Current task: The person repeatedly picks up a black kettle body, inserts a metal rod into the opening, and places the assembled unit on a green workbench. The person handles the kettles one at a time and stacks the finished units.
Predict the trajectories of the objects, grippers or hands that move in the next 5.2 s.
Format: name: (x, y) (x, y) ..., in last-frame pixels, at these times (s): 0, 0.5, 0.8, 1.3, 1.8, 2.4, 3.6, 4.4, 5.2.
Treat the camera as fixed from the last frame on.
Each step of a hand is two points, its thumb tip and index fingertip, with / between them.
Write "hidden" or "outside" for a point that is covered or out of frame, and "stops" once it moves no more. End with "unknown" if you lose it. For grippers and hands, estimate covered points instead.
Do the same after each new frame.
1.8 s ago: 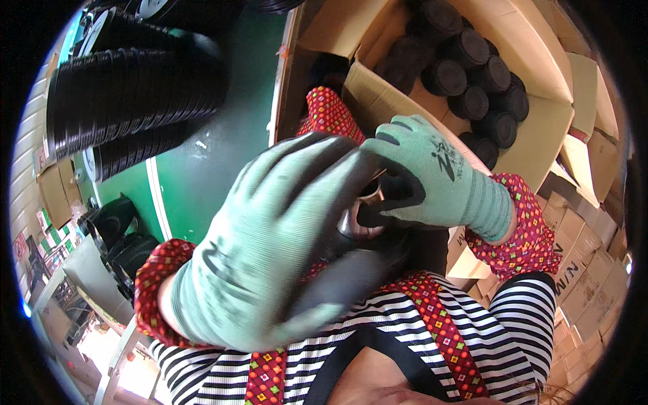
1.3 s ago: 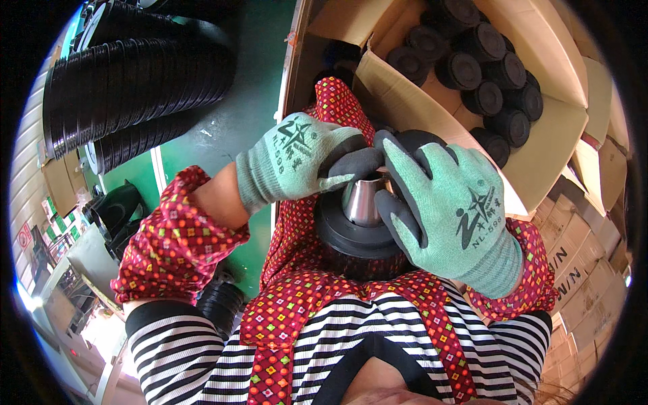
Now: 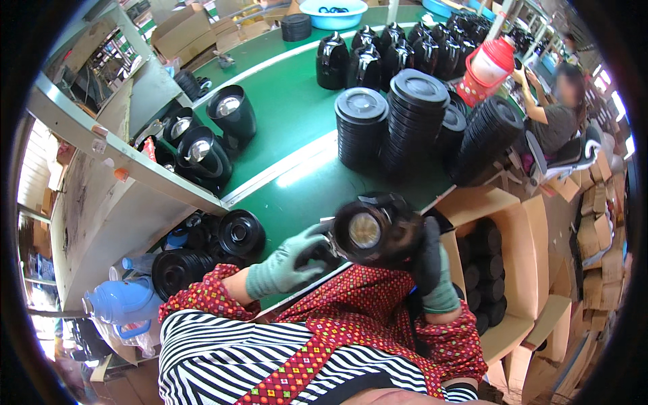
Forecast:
black kettle with fitted base: (377, 231) (309, 91) (334, 83) stops
glossy black kettle body: (233, 116) (233, 116) (233, 116) (238, 109) (329, 194) (381, 276) (368, 251) (409, 275) (390, 290)
round black kettle base: hidden hidden hidden hidden hidden hidden (420, 250) (462, 293) (441, 314)
left hand: (328, 271)/(341, 237) (304, 99)/(301, 104) (324, 96)/(301, 90) (250, 112)/(235, 102) (303, 242)/(311, 224) (365, 259)/(388, 246) (380, 242)/(399, 247) (378, 257)/(379, 232) (367, 280)/(371, 256)
right hand: (433, 223)/(407, 218) (369, 257)/(369, 240) (369, 257)/(370, 241) (368, 254)/(366, 240) (350, 197)/(354, 181) (439, 283)/(421, 254) (401, 279)/(428, 213) (477, 283)/(471, 252) (439, 310)/(456, 271)

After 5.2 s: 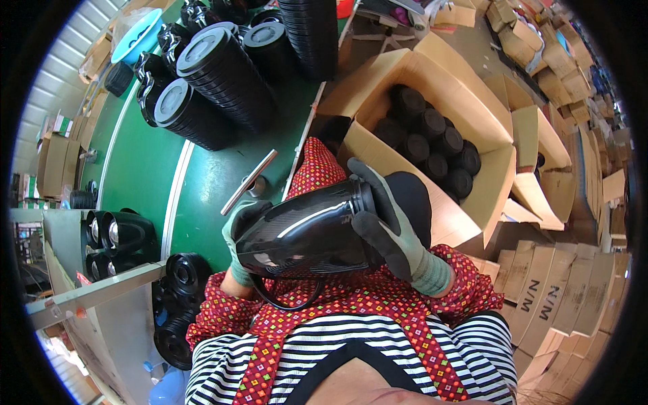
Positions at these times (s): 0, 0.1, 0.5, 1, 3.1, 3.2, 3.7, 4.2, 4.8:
glossy black kettle body: (307, 231) (304, 237) (310, 233) (315, 221) (355, 200) (352, 215) (355, 234) (380, 195) (346, 197)
metal T-handle wrench: (251, 183) (251, 183) (251, 183) (251, 183) (251, 183) (251, 183) (254, 185) (370, 149) (368, 166)
round black kettle base: (369, 221) (353, 230) (371, 221) (383, 213) (364, 153) (352, 176) (352, 205) (380, 183) (345, 194)
left hand: (288, 235)/(275, 211) (307, 261)/(304, 233) (296, 240)/(297, 218) (275, 227)/(272, 199) (338, 262)/(352, 240) (342, 291)/(371, 273) (241, 202)/(241, 177) (344, 174)/(348, 141) (435, 225)/(439, 193)
right hand: (355, 222)/(355, 164) (345, 260)/(349, 173) (359, 243)/(353, 173) (392, 215)/(367, 162) (374, 154)/(362, 153) (370, 150)/(359, 165) (363, 185)/(364, 194) (357, 144)/(346, 132) (354, 187)/(342, 170)

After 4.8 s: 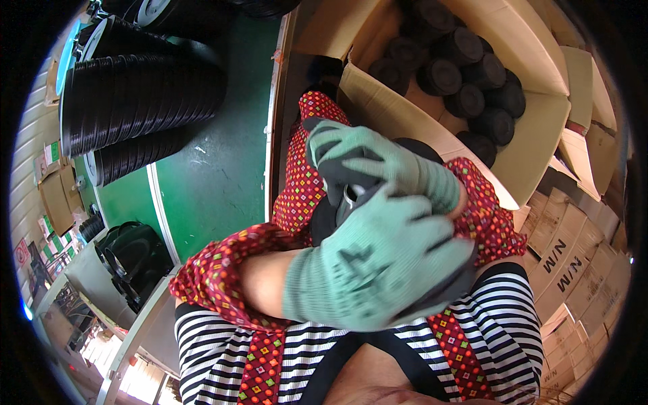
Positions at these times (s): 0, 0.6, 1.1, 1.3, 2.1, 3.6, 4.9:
glossy black kettle body: (329, 221) (364, 241) (381, 260) (374, 256) (353, 243) (345, 242) (328, 166)
metal T-handle wrench: (353, 194) (346, 184) (350, 187) (351, 188) (354, 191) (351, 197) (238, 161)
round black kettle base: (329, 215) (362, 247) (357, 242) (355, 240) (348, 232) (352, 226) (369, 87)
left hand: (441, 296)/(463, 248) (256, 300)/(317, 292) (359, 217)/(375, 141) (380, 222)/(417, 140) (320, 187)/(329, 165) (332, 168)/(319, 167) (282, 250)/(236, 193)
right hand: (343, 198)/(322, 177) (357, 211)/(343, 166) (362, 211)/(335, 166) (357, 207)/(340, 148) (350, 209)/(374, 173) (351, 202)/(364, 166) (383, 113)/(363, 78)

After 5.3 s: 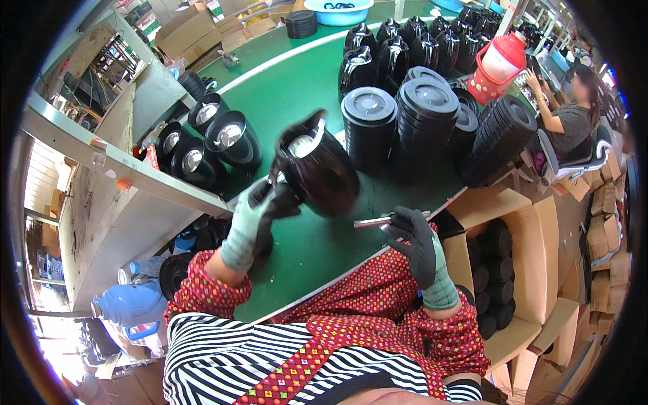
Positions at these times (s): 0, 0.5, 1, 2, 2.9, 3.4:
glossy black kettle body: (316, 170) (313, 75) (317, 72) stops
glossy black kettle body: (234, 140) (234, 140) (234, 140) (234, 140) (279, 157) (386, 277)
tall stack of black bases: (425, 127) (425, 127) (418, 134) (439, 163) stops
left hand: (281, 187)/(287, 181) (307, 72)/(303, 75) (368, 186)/(367, 179) (399, 206)/(394, 178) (280, 197)/(284, 178) (314, 220)/(305, 174)
right hand: (413, 218)/(399, 212) (454, 189)/(444, 184) (447, 158)/(433, 156) (440, 196)/(442, 183) (368, 214)/(384, 178) (445, 295)/(430, 266)

